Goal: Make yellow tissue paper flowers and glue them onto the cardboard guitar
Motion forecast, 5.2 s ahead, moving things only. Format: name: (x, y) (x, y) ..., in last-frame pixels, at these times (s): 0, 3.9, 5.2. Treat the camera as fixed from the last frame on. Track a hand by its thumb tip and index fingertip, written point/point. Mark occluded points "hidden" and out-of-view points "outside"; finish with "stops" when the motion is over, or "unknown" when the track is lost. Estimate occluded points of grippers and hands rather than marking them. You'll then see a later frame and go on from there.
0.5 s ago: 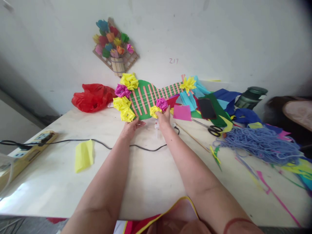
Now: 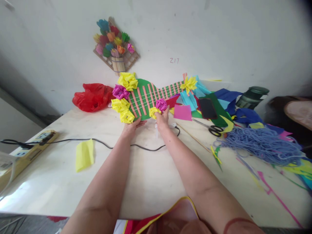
right hand: (155, 112)/(168, 104) (165, 104)/(163, 106) (184, 128)/(182, 125)

